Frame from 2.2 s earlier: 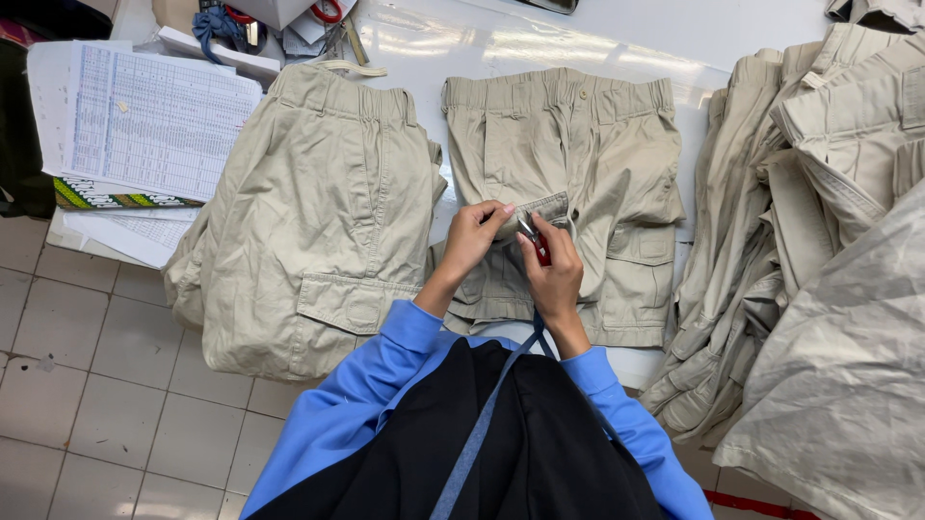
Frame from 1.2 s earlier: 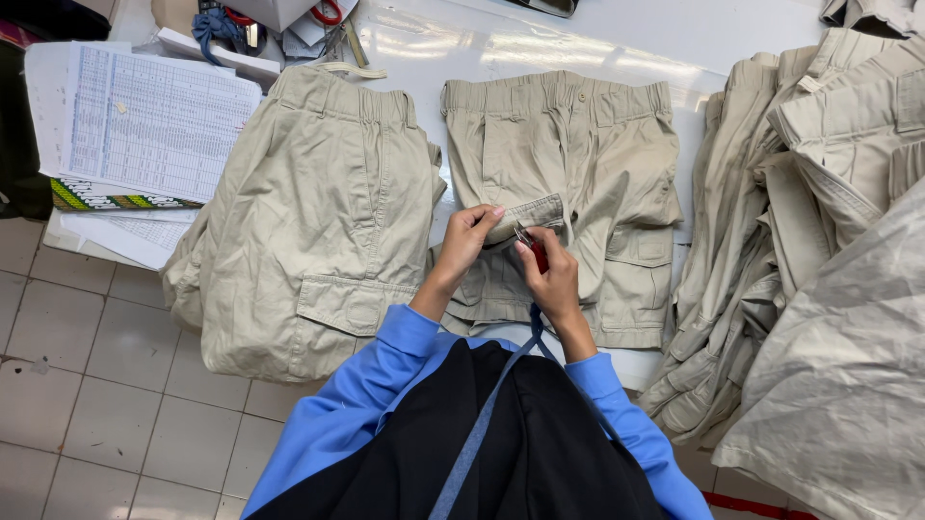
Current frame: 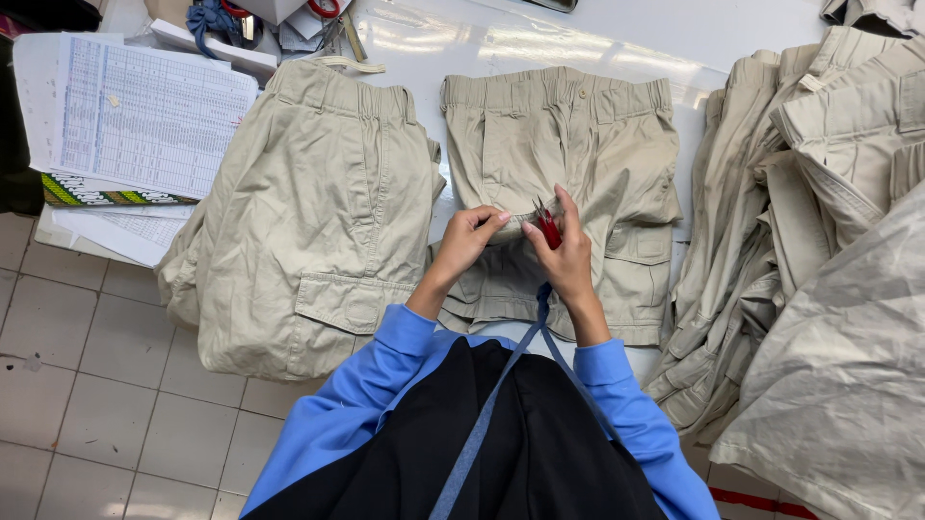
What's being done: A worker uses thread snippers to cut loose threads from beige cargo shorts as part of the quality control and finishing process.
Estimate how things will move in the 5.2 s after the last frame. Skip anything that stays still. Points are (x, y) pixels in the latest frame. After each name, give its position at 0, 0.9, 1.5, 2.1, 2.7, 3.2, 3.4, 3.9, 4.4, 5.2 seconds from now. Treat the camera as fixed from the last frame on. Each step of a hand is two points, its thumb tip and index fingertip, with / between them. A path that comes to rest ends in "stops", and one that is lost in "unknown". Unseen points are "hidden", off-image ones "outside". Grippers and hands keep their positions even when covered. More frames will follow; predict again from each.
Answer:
red thread snippers: (548, 227) (522, 244) (530, 241) (569, 238) (609, 207) (603, 197) (630, 214) (583, 255) (577, 250) (572, 239)
left hand: (510, 217)/(512, 230) (496, 219)/(499, 231) (491, 217)/(495, 225) (488, 222)/(492, 231) (528, 248)/(522, 225) (538, 259)/(533, 249) (514, 251)/(500, 220) (473, 275)/(448, 248) (550, 246)/(547, 223) (558, 271)/(543, 255)
right hand: (533, 231)/(560, 198) (509, 247)/(519, 245) (513, 243)/(526, 240) (553, 238)/(571, 221) (588, 209)/(594, 218) (584, 201)/(591, 208) (614, 214)/(618, 214) (571, 258)/(582, 249) (563, 258)/(566, 247) (561, 243)/(559, 248)

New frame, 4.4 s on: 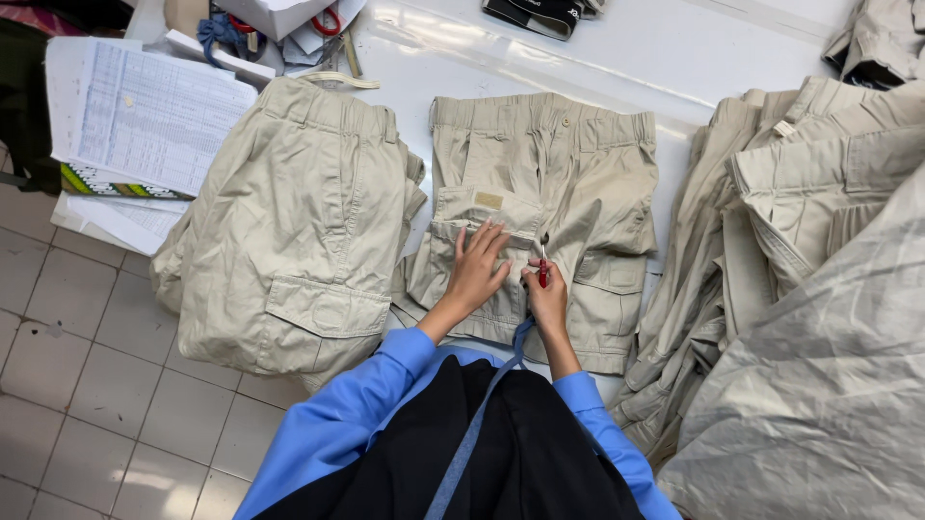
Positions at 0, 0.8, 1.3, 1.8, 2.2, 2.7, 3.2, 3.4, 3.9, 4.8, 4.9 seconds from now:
red thread snippers: (542, 272) (539, 261) (542, 273) (521, 269) (562, 269) (524, 277) (530, 277) (531, 286) (553, 275) (482, 324) (491, 315)
left hand: (511, 267)/(511, 244) (517, 292)/(505, 274) (513, 281)/(508, 272) (511, 281)/(507, 284) (512, 277)/(506, 281) (511, 279)/(506, 282) (513, 278)/(506, 284) (510, 277)/(504, 270) (455, 344)/(463, 305) (448, 313)/(448, 307) (451, 309)/(450, 302)
right hand: (528, 278)/(533, 268) (528, 264)/(526, 269) (524, 272)/(525, 269) (513, 272)/(517, 273) (546, 266)/(541, 269) (512, 284)/(523, 270) (517, 278)/(528, 270) (511, 285)/(528, 274) (537, 280)/(542, 285) (471, 330)/(483, 316) (486, 322)/(489, 314)

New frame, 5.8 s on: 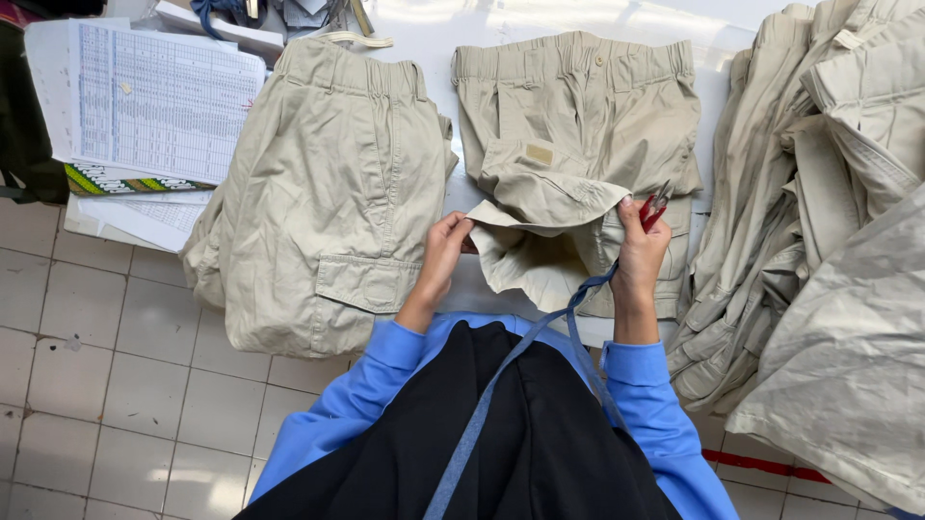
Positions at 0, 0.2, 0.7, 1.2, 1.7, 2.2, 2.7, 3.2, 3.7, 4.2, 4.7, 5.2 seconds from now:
beige cargo shorts: (575, 166) (583, 168) (575, 173) (568, 177) (566, 175) (559, 176) (570, 174) (561, 181) (549, 171) stops
red thread snippers: (653, 209) (512, 278) (665, 253) (658, 270) (580, 266) (612, 259) (647, 251) (686, 242) (616, 231) (529, 260) (526, 264) (523, 267)
left hand: (473, 227)/(479, 225) (452, 203)/(456, 187) (584, 296)/(597, 277) (515, 203)/(503, 212) (581, 189)/(574, 196) (591, 195)/(602, 197) (594, 213)/(588, 223) (466, 157)/(463, 178) (525, 219)/(545, 209) (540, 193)/(564, 162) (526, 208)/(543, 200) (568, 157)/(572, 155)
right hand: (619, 208)/(618, 220) (497, 286)/(501, 288) (650, 254)/(679, 250) (631, 282)/(636, 288) (558, 282)/(566, 281) (630, 246)/(615, 238) (649, 225)/(632, 211) (674, 228)/(665, 241) (611, 241)/(617, 228) (525, 274)/(524, 234) (524, 278)/(520, 240) (524, 284)/(516, 254)

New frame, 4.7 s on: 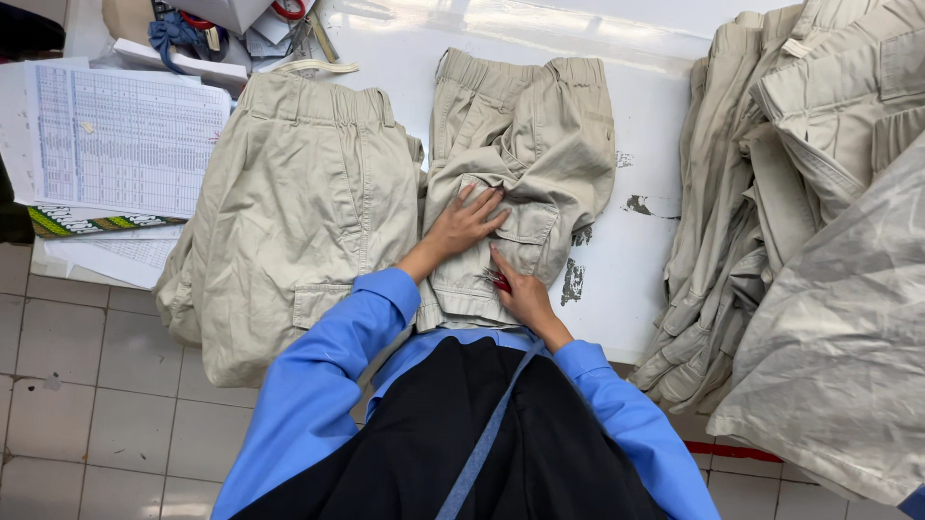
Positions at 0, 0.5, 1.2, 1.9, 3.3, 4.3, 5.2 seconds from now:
red thread snippers: (500, 282) (497, 285) (522, 256) (539, 222) (532, 217) (584, 233) (530, 243)
left hand: (496, 228)/(511, 219) (532, 177)/(536, 175) (464, 229)/(459, 221) (492, 235)/(491, 215) (464, 219)/(452, 200) (507, 243)/(505, 231) (518, 246)/(518, 241)
right hand: (500, 296)/(492, 258) (499, 302)/(490, 272) (522, 269)/(512, 240) (534, 232)/(534, 221) (522, 219)/(538, 239) (572, 229)/(581, 208) (524, 252)/(526, 236)

